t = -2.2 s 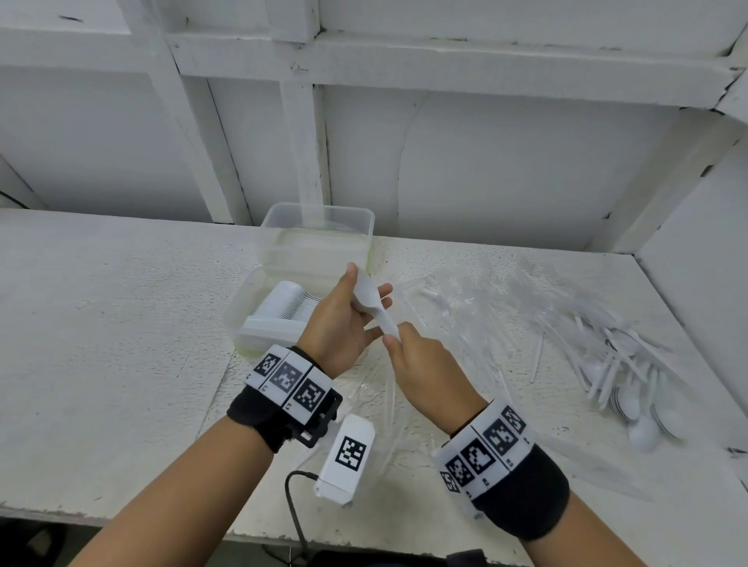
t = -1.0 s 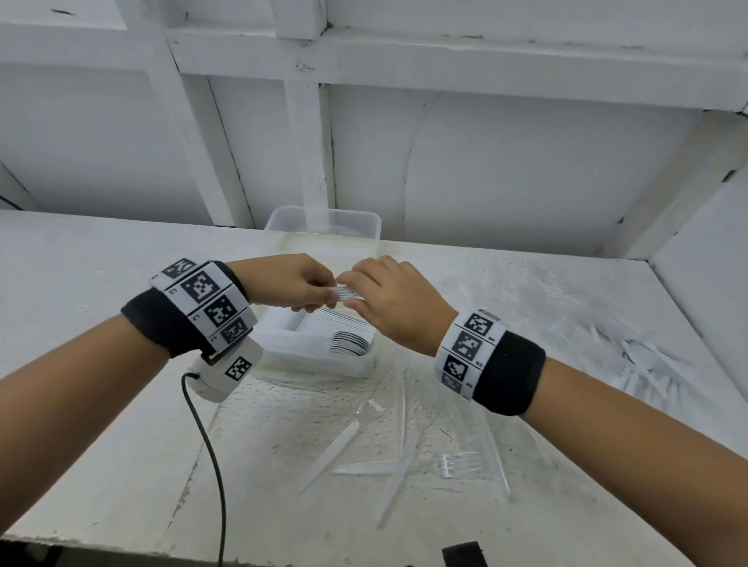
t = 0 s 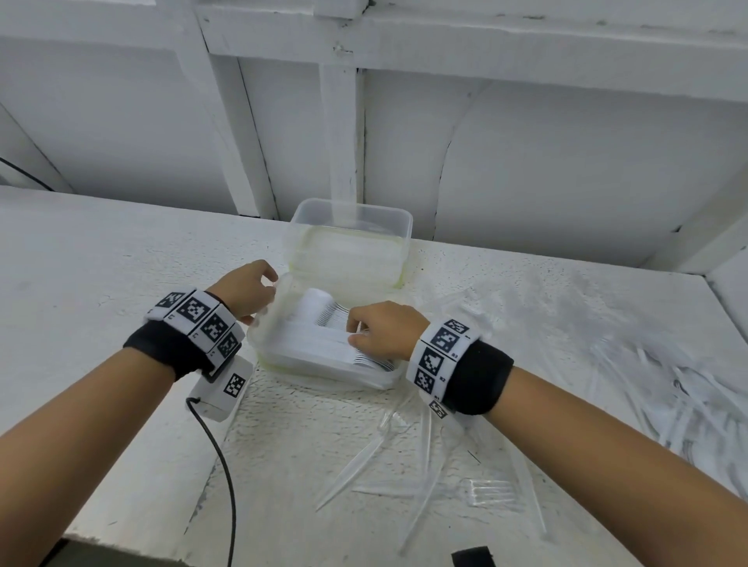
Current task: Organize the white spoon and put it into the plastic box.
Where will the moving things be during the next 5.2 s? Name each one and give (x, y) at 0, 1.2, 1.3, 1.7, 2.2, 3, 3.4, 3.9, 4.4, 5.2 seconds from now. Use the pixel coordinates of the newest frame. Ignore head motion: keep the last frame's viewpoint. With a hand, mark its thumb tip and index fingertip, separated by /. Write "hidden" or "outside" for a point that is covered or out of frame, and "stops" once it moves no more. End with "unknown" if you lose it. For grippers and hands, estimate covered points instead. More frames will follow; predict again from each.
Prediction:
bunch of white plastic spoons: hidden hidden hidden hidden hidden (561, 407) (564, 378) (572, 421) (539, 389) (597, 467)
bunch of white plastic spoons: hidden hidden hidden hidden hidden (677, 373) (688, 384) (635, 435) (599, 437) (691, 405)
left hand: (269, 288)/(276, 283) (450, 276)/(455, 275) (519, 306)/(522, 306) (647, 419)/(639, 415) (647, 434)/(643, 436) (537, 383)/(522, 386) (545, 391)/(528, 391) (540, 418)/(528, 430) (518, 409)/(509, 423) (579, 496)/(540, 477)
right hand: (350, 334)/(351, 331) (497, 295)/(478, 303) (553, 319)/(531, 327) (696, 430)/(676, 427) (710, 413)/(722, 403) (703, 419)/(683, 397) (704, 410)/(694, 407) (630, 449)/(624, 470) (579, 443)/(595, 482) (681, 430)/(671, 432)

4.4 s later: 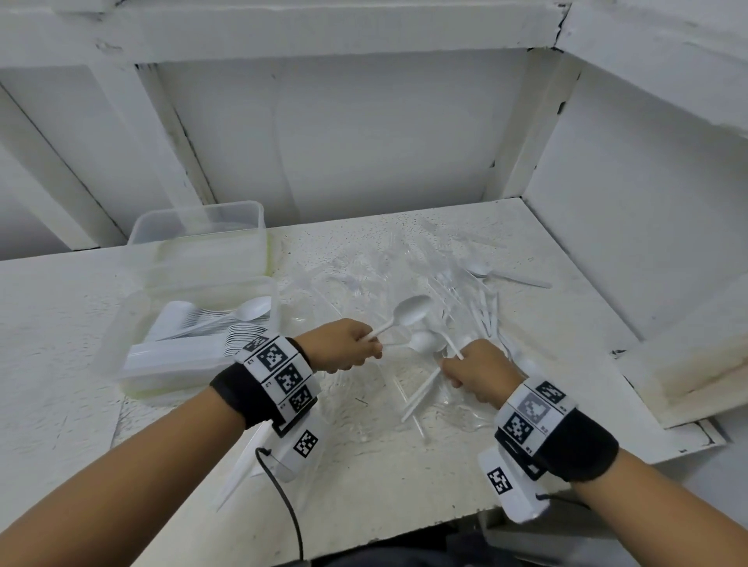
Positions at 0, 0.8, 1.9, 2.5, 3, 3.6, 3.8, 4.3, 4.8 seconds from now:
bunch of white plastic spoons: (393, 323) (454, 369) (355, 290) (348, 295) (318, 288) (288, 307) (284, 320) (287, 301) (304, 316)
bunch of white plastic spoons: (449, 345) (501, 294) (493, 285) (496, 290) (408, 253) (362, 237) (351, 238) (338, 251) (355, 246)
left hand: (381, 345)/(377, 360) (446, 397)/(417, 395) (347, 312)/(358, 324) (340, 319)/(349, 334) (319, 310)/(330, 326) (286, 320)/(294, 340) (287, 324)/(295, 337) (289, 311)/(304, 317) (294, 311)/(320, 313)
right hand: (438, 356)/(452, 381) (499, 316)/(494, 321) (490, 315)/(505, 322) (492, 322)/(509, 333) (390, 279)/(403, 303) (342, 259)/(345, 284) (334, 263)/(341, 288) (327, 273)/(328, 292) (330, 277)/(347, 294)

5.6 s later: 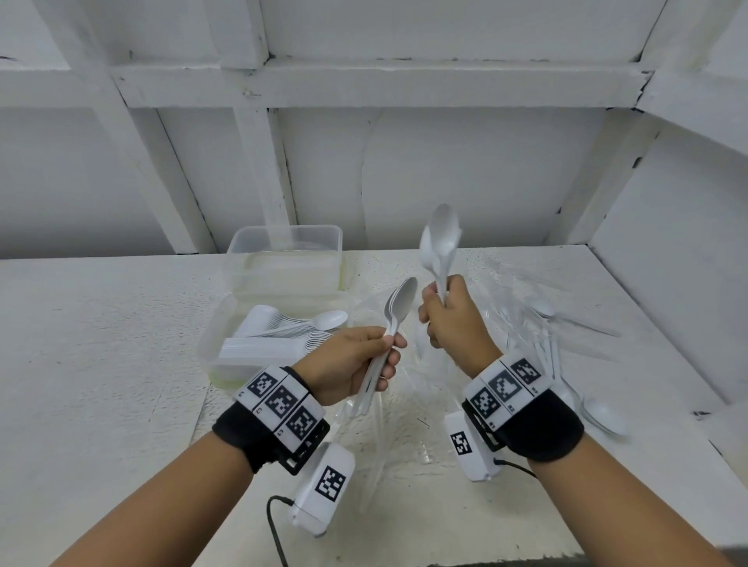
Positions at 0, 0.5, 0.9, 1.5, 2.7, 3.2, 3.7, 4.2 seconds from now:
bunch of white plastic spoons: (387, 337) (382, 338) (370, 335) (366, 312) (391, 338) (376, 328) (387, 320) (377, 315)
bunch of white plastic spoons: (442, 260) (416, 270) (380, 325) (420, 271) (426, 258) (418, 259) (393, 289) hidden
left hand: (393, 339)/(407, 346) (394, 329)/(403, 329) (382, 320)/(385, 318) (375, 298)/(380, 309) (405, 308)/(429, 327) (383, 301)/(403, 316) (390, 303)/(412, 309) (386, 304)/(397, 305)
right hand: (424, 283)/(425, 289) (416, 286)/(411, 293) (386, 338)/(379, 295) (416, 292)/(405, 290) (402, 277)/(412, 286) (422, 279)/(417, 279) (398, 306)/(391, 305) (403, 307)/(398, 276)

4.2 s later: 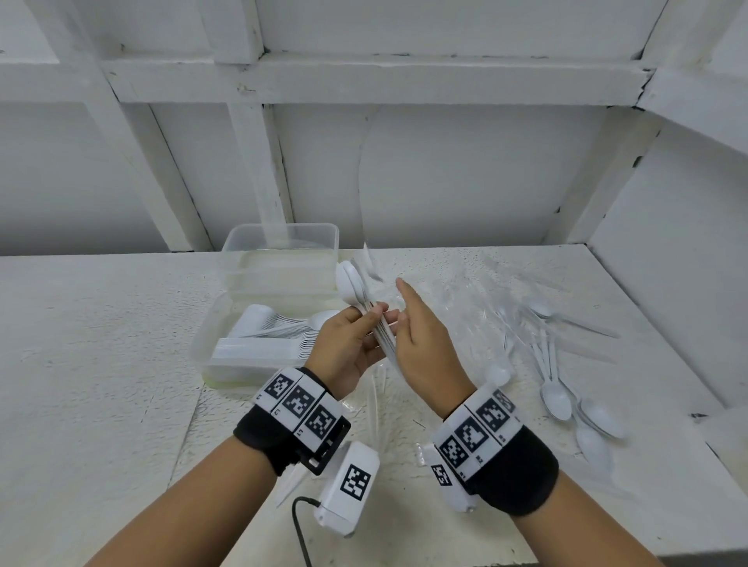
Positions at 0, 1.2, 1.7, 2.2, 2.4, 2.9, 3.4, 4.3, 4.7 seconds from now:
bunch of white plastic spoons: (373, 316) (375, 341) (368, 331) (329, 336) (324, 328) (336, 280) (316, 274) (276, 329) (268, 335)
left hand: (382, 305)/(392, 306) (392, 327)/(407, 339) (372, 348)/(370, 365) (329, 343)/(314, 358) (321, 334)/(306, 345) (279, 293)/(283, 279) (282, 323)/(287, 328) (228, 307)/(243, 302) (198, 314)/(211, 305)
right hand: (399, 308)/(394, 277) (385, 274)/(378, 259) (392, 275)/(398, 275) (346, 333)/(338, 331) (341, 328)/(338, 325) (363, 282)/(350, 271) (336, 279)/(327, 269) (298, 327)/(289, 325) (291, 325)/(284, 329)

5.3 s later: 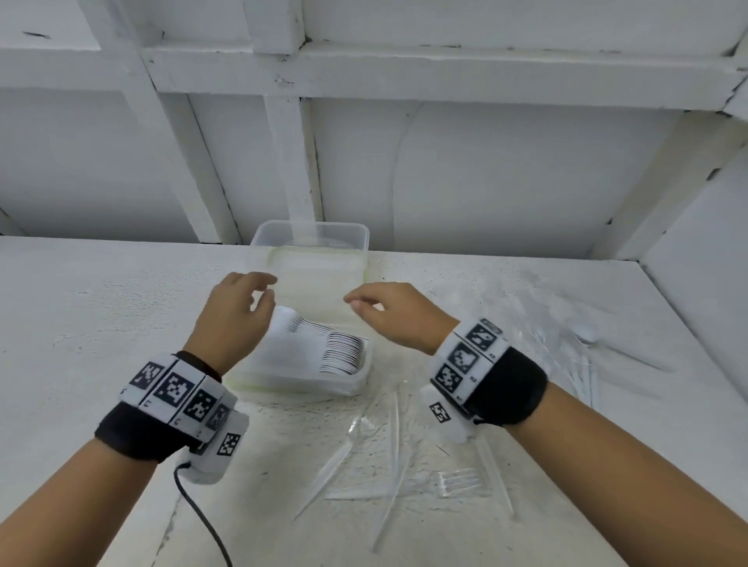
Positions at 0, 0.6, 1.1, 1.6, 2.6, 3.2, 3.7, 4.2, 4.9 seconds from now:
bunch of white plastic spoons: hidden hidden (535, 378) (490, 330) (490, 350) (459, 310) (468, 313) (608, 347) (650, 470)
bunch of white plastic spoons: hidden (599, 423) (594, 424) (599, 381) (596, 363) (582, 422) (643, 348) (669, 349) (637, 341)
left hand: (271, 290)/(278, 277) (546, 419)/(538, 398) (542, 371)/(525, 374) (481, 284)/(476, 291) (504, 371)/(475, 351) (480, 310)/(486, 319) (506, 312)/(495, 312) (628, 378)/(609, 366) (632, 461)/(620, 450)
right hand: (356, 301)/(346, 299) (594, 404)/(578, 392) (597, 439)/(572, 426) (583, 380)/(612, 393) (602, 381)/(586, 354) (592, 430)/(569, 404) (645, 333)/(628, 340) (643, 354)/(640, 343) (628, 351)/(620, 338)

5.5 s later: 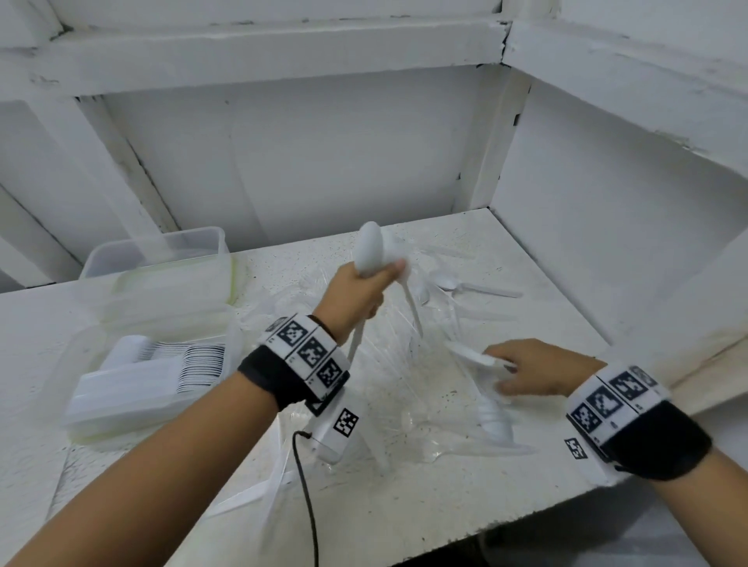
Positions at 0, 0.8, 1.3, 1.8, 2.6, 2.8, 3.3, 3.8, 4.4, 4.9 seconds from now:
bunch of white plastic spoons: (372, 275) (325, 296) (285, 312) (258, 334) (253, 354) (260, 348) (257, 360) (250, 349) (252, 333) (244, 346)
bunch of white plastic spoons: (482, 359) (462, 344) (365, 248) (292, 272) (277, 280) (272, 282) (289, 276) (287, 270) (262, 324) (271, 300)
left hand: (400, 260)/(397, 276) (341, 259)/(352, 281) (303, 270)/(322, 285) (277, 321)/(289, 306) (284, 312)/(286, 299) (280, 325)/(276, 293) (287, 330)/(280, 331) (259, 326)/(273, 337) (254, 322)/(275, 325) (249, 331)/(263, 334)
right hand: (493, 390)/(474, 376) (463, 347)/(469, 344) (332, 245)/(341, 271) (273, 282)/(287, 293) (253, 293)/(262, 292) (248, 292)/(264, 297) (275, 297)/(286, 301) (278, 281)/(287, 273) (260, 313)/(260, 309) (275, 304)/(269, 305)

